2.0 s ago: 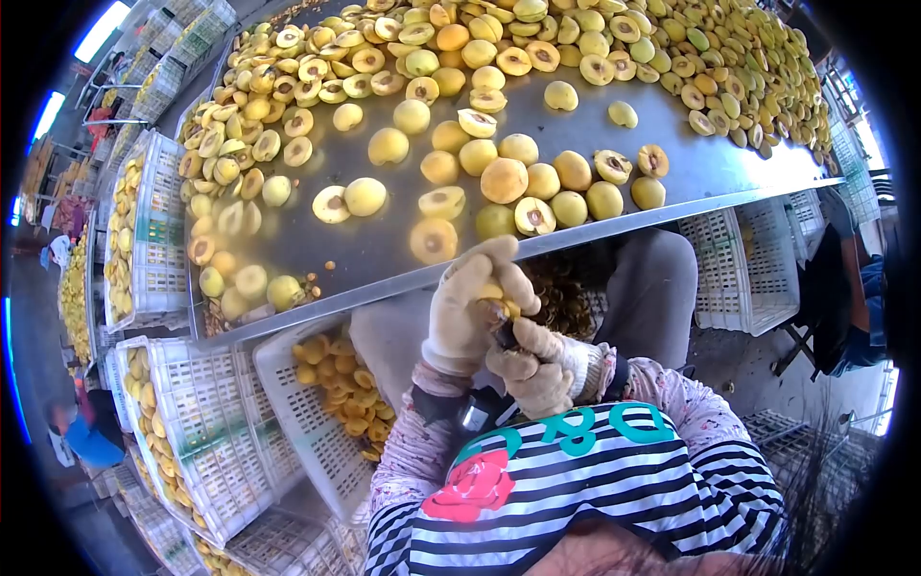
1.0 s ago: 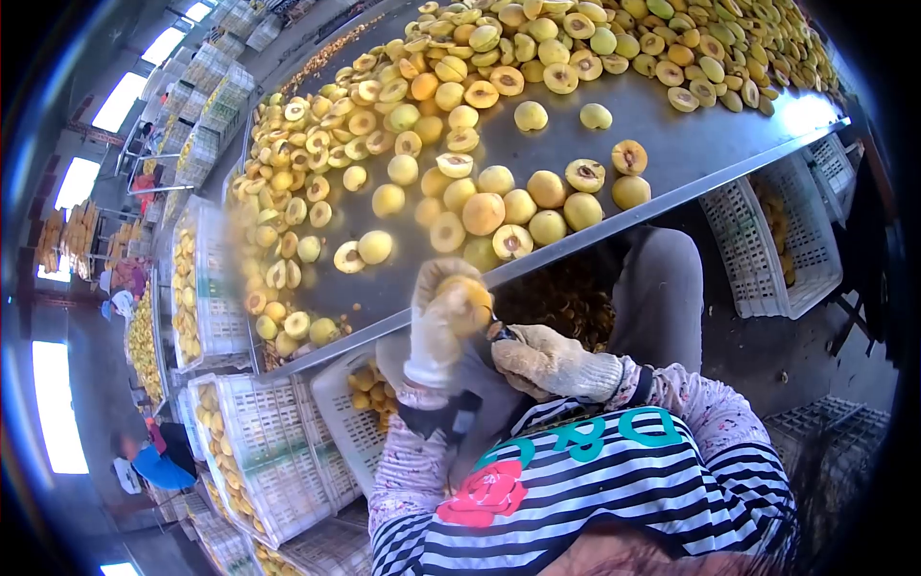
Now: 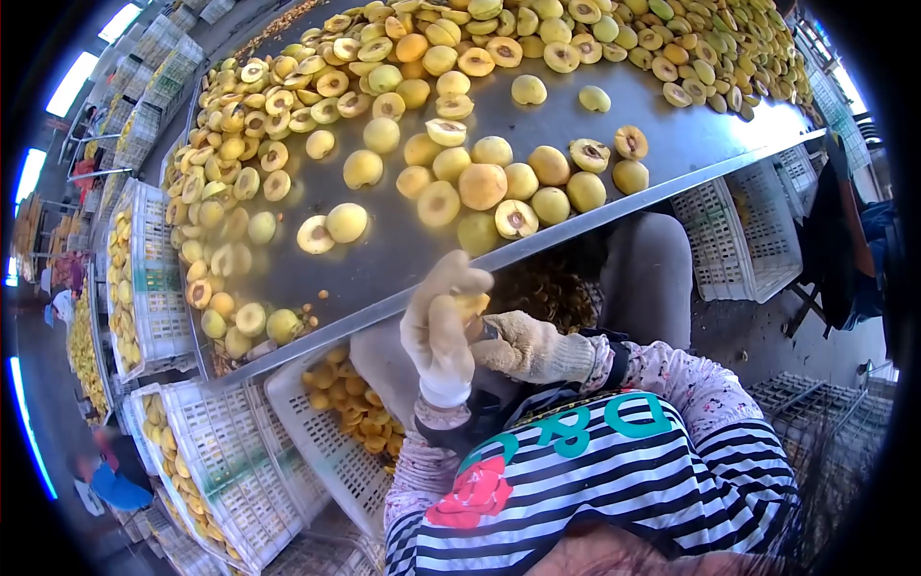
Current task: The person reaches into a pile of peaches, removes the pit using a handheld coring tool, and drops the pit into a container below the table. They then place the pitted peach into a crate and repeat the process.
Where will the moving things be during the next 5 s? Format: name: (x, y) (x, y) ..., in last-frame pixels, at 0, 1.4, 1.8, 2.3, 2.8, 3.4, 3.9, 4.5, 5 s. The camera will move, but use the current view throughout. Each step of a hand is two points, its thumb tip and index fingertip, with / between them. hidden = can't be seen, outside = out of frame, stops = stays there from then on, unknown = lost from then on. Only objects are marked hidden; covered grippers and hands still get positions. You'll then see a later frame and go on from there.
metal coring tool: (482, 328) (496, 309) (513, 291) (503, 323) (512, 319) (523, 313) (515, 305) (486, 336) (491, 328)
round yellow peach half: (347, 222) (347, 222) (422, 253) (481, 303) (514, 338) hidden hidden hidden hidden
pale yellow peach half: (315, 235) (315, 235) (315, 235) (315, 235) (315, 235) (315, 235) (473, 297) (456, 331) (469, 318)
left hand: (446, 305)/(452, 259) (316, 230)/(311, 205) (427, 261)/(424, 218) (444, 279)/(483, 265) (511, 308)/(538, 331) (269, 257)/(277, 260) (447, 273)/(452, 260) (404, 305)/(457, 288) (468, 296)/(480, 281)
right hand: (468, 355)/(461, 348) (505, 323)/(520, 359) (524, 319)/(541, 348) (485, 347)/(487, 353) (514, 371)/(540, 389) (537, 339)/(552, 353) (516, 339)/(519, 356) (470, 357)/(480, 338) (479, 346)/(494, 352)

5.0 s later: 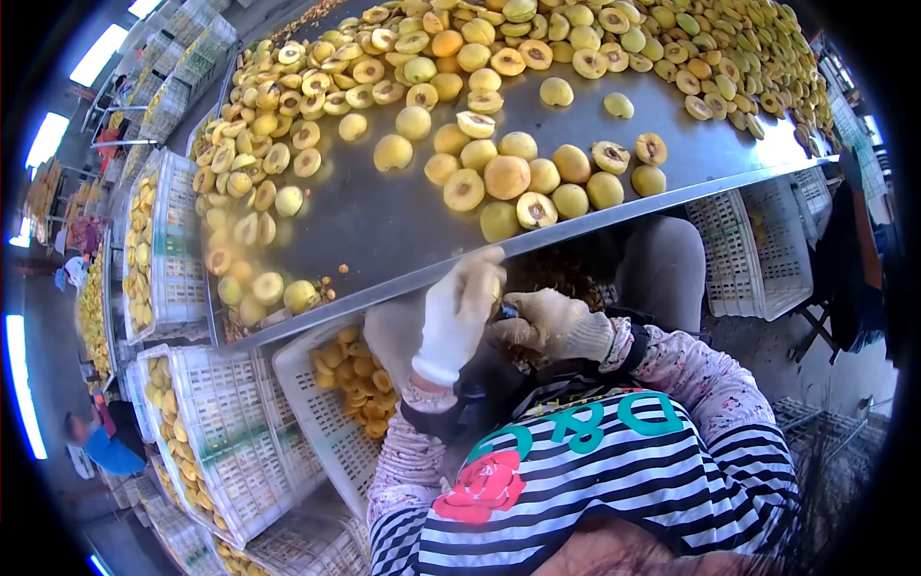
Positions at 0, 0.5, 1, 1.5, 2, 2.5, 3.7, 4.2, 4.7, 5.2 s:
metal coring tool: (505, 310) (509, 308) (504, 335) (497, 303) (556, 265) (538, 301) (503, 296) (511, 317) (521, 327) (497, 319)
pale yellow peach half: (486, 292) (504, 285) (514, 308) hidden hidden hidden hidden hidden hidden hidden
yellow peach half: (463, 189) (463, 189) (463, 189) (463, 189) (472, 202) (509, 276) (480, 284) (492, 296) (519, 302) (487, 295)
left hand: (486, 275)/(498, 263) (473, 260)/(491, 234) (496, 268)/(526, 246) (364, 306)/(361, 285) (489, 204)/(477, 176) (484, 247)/(514, 240) (444, 259)/(476, 239) (457, 261)/(500, 262) (521, 284)/(540, 267) (451, 259)/(480, 242)
right hand: (492, 325)/(506, 334) (513, 324)/(532, 357) (524, 324)/(528, 378) (506, 312)/(522, 351) (560, 288)/(563, 319) (530, 318)/(522, 318) (495, 313)/(492, 346) (493, 336)/(489, 334) (509, 348)/(518, 368) (517, 300)/(531, 352)

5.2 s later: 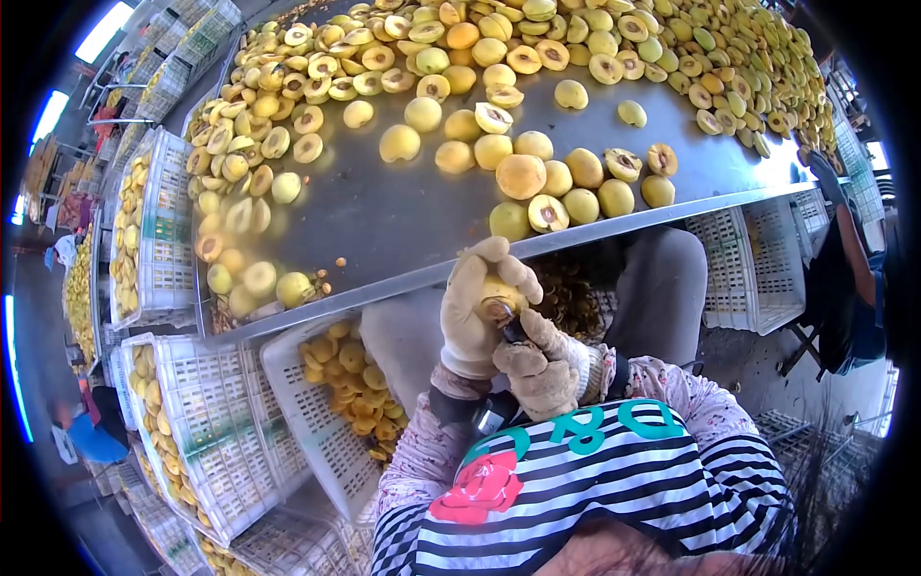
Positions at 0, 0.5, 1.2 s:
metal coring tool: (509, 325) (532, 314) (546, 324)
yellow peach half: (499, 300) (380, 357) hidden
left hand: (466, 260)/(499, 244) (381, 347)/(373, 326) (507, 223)/(488, 195)
right hand: (531, 306)/(544, 360) (552, 301)/(560, 358) (549, 335)/(551, 359)

